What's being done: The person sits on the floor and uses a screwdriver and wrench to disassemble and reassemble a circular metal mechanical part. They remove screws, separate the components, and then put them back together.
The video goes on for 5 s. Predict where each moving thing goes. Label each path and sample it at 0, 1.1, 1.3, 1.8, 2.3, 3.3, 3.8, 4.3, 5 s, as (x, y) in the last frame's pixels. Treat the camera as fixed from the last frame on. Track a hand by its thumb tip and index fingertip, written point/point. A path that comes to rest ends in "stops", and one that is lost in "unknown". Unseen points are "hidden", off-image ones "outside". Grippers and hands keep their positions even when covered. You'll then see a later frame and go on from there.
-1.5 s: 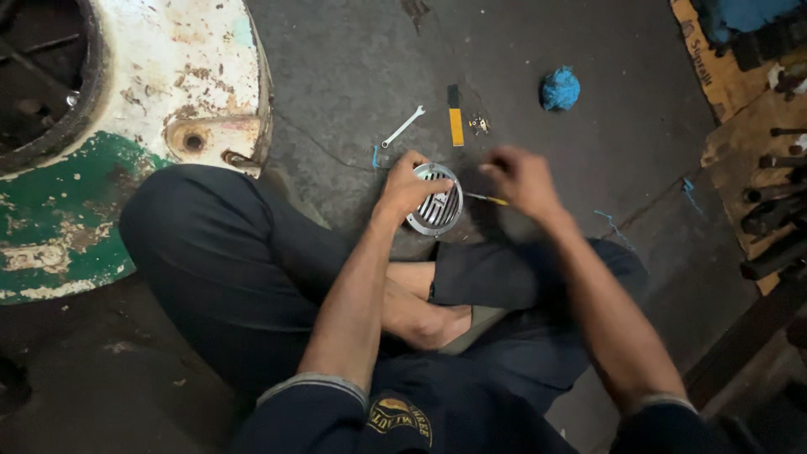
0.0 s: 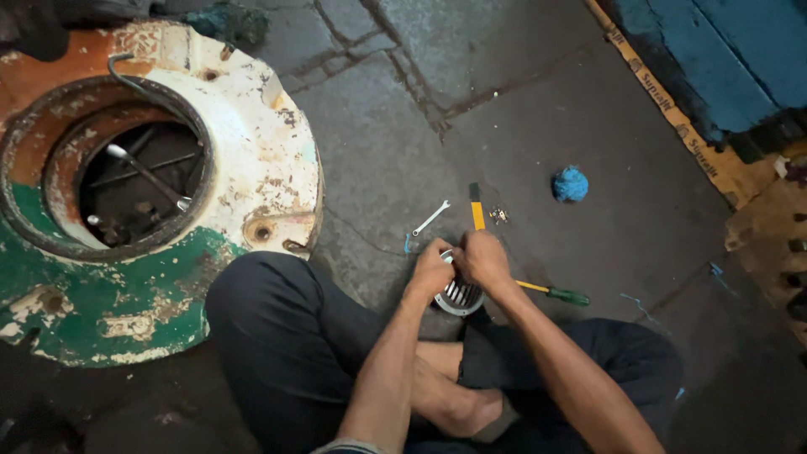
round chrome grille cover: (459, 289) (460, 293) (460, 291) (460, 292) (459, 287) (464, 294) (453, 311) (446, 313) (441, 312)
left hand: (450, 265)/(451, 251) (454, 270)/(453, 254) (454, 269)/(454, 253) (454, 272)/(454, 253) (473, 273)/(458, 256) (477, 282)/(466, 251) (453, 312)/(448, 280) (458, 298)/(444, 280) (452, 291)/(446, 285)
right hand: (454, 250)/(465, 249) (458, 252)/(464, 248) (458, 250)/(472, 251) (461, 256)/(467, 247) (498, 240)/(492, 238) (478, 239)/(466, 250) (456, 257)/(458, 246) (468, 243)/(467, 239) (477, 234)/(476, 225)

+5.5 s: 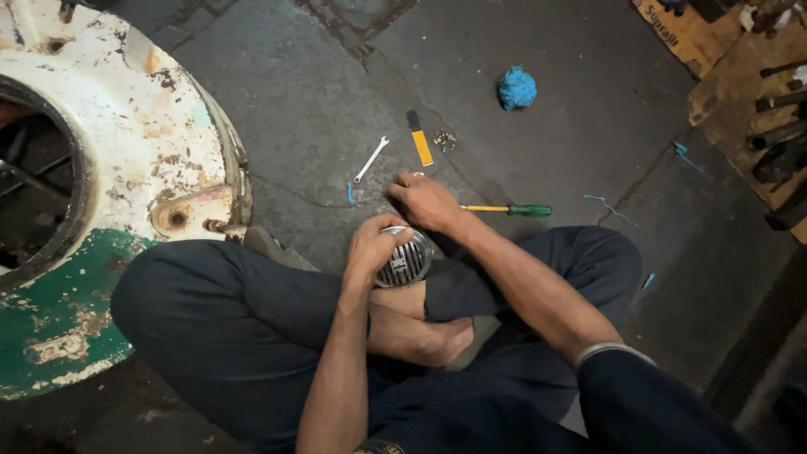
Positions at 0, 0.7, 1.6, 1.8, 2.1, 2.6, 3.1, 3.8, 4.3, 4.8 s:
round chrome grille cover: (402, 257) (398, 241) (423, 253) (425, 256) (426, 258) (427, 258) (427, 257) (428, 257) stops
small silver wrench: (371, 159) (371, 159) (364, 169) (367, 162) (440, 206) (447, 245) stops
left hand: (407, 233)/(403, 229) (398, 225)/(390, 219) (439, 261)/(433, 246) (441, 264)/(438, 249) (442, 261)/(438, 247) (442, 260)/(431, 239) (443, 259)/(437, 239) (444, 262)/(437, 243) stops
right hand: (401, 207)/(394, 196) (439, 148)/(441, 144) (380, 165)/(378, 157) (383, 171)/(382, 154) (459, 213)/(453, 198) (456, 242)/(466, 240) (454, 241)/(468, 251) (458, 239)/(447, 234) (474, 248)/(462, 240) (471, 240)/(457, 234)

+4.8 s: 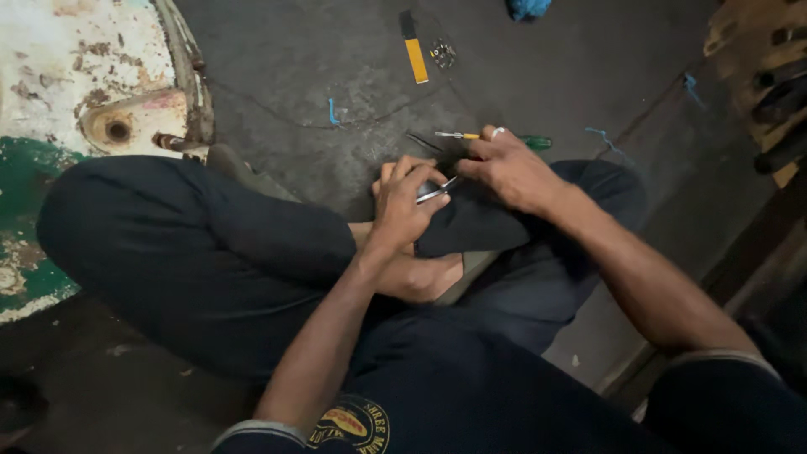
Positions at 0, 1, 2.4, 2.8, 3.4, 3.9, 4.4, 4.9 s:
round chrome grille cover: (431, 194) (392, 161) (404, 158) stops
small silver wrench: (451, 182) (331, 118) (356, 105) stops
green and yellow screwdriver: (478, 136) (501, 141) (469, 160) (469, 163) (469, 167) (470, 165) (465, 152) (465, 151)
left hand: (445, 200)/(441, 181) (361, 147)/(359, 145) (398, 152)/(377, 137) (398, 151)/(379, 136) (398, 153)/(379, 137) (398, 151)/(379, 137) stops
right hand: (474, 178)/(458, 171) (527, 143)/(537, 125) (509, 170)/(530, 145) (506, 175)/(529, 149) (505, 181)/(528, 153) (506, 178)/(530, 150) (499, 162)/(509, 148) (493, 161)/(502, 141)

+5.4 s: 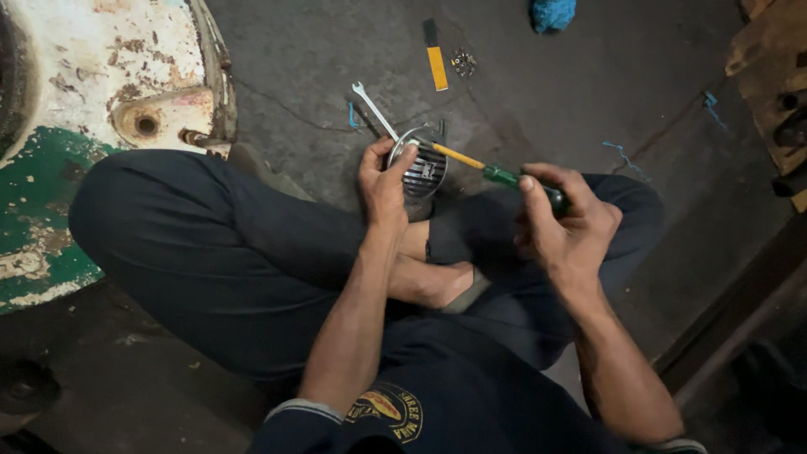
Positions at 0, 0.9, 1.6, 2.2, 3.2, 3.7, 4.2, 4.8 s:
small silver wrench: (376, 111) (384, 107) (377, 111) (370, 155) (368, 148) stops
green and yellow screwdriver: (487, 169) (485, 168) (478, 165) (477, 165) (470, 157) stops
right hand: (524, 179)/(525, 169) (517, 174)/(521, 160) (505, 182)/(503, 159) (527, 209)/(493, 183) (502, 186)/(490, 154) (498, 185)/(495, 152) (503, 191)/(489, 166) (499, 184)/(495, 161)

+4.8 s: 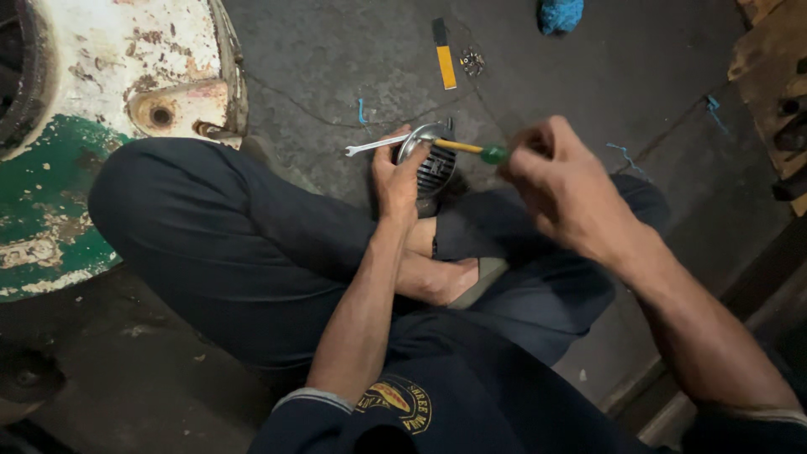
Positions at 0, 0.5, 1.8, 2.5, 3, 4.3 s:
round chrome grille cover: (429, 159) (431, 160) (432, 158) (431, 159) (418, 175) (417, 161)
small silver wrench: (378, 144) (380, 143) (379, 138) (360, 103) stops
green and yellow screwdriver: (485, 151) (488, 148) (495, 154) (499, 157) (616, 124) (596, 125)
left hand: (427, 145)/(411, 127) (428, 145)/(411, 128) (427, 146)/(400, 123) (387, 143)/(390, 133) (372, 158)/(371, 146) (444, 178)/(462, 126)
right hand: (513, 179)/(510, 156) (505, 175)/(511, 135) (511, 190)/(505, 159) (517, 190)/(508, 163) (626, 142)/(626, 134) (610, 140)/(611, 132)

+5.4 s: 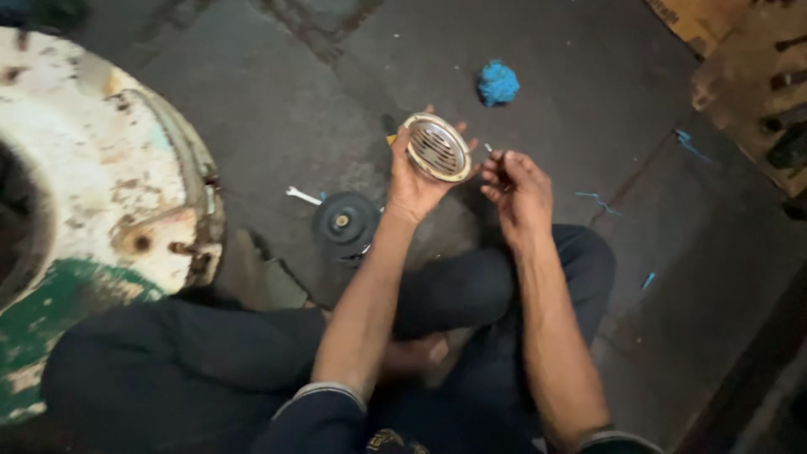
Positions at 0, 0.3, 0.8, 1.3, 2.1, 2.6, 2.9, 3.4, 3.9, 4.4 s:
round chrome grille cover: (436, 148) (436, 146) (433, 146) (434, 142) (378, 191) (226, 184) (206, 183) (181, 186) (175, 209) (127, 321)
beige gasket ring: (436, 148) (442, 119) (446, 119) (482, 130) (471, 189) (349, 138) (276, 181) stops
left hand: (400, 126)/(430, 106) (394, 129)/(429, 110) (393, 132)/(424, 116) (430, 143)/(431, 100) (408, 223)/(388, 153) (157, 194)/(201, 155) (117, 205)/(168, 165) (71, 215)/(130, 161) (123, 216)/(136, 171) (161, 326)/(87, 278)
right hand: (507, 153)/(494, 155) (489, 157)/(479, 163) (458, 168)/(471, 139) (490, 160)/(469, 163) (436, 179)/(417, 174) (374, 124)/(364, 133) (462, 168)/(480, 152) (455, 159)/(462, 148) (417, 187)/(433, 167) (439, 224)/(450, 203)

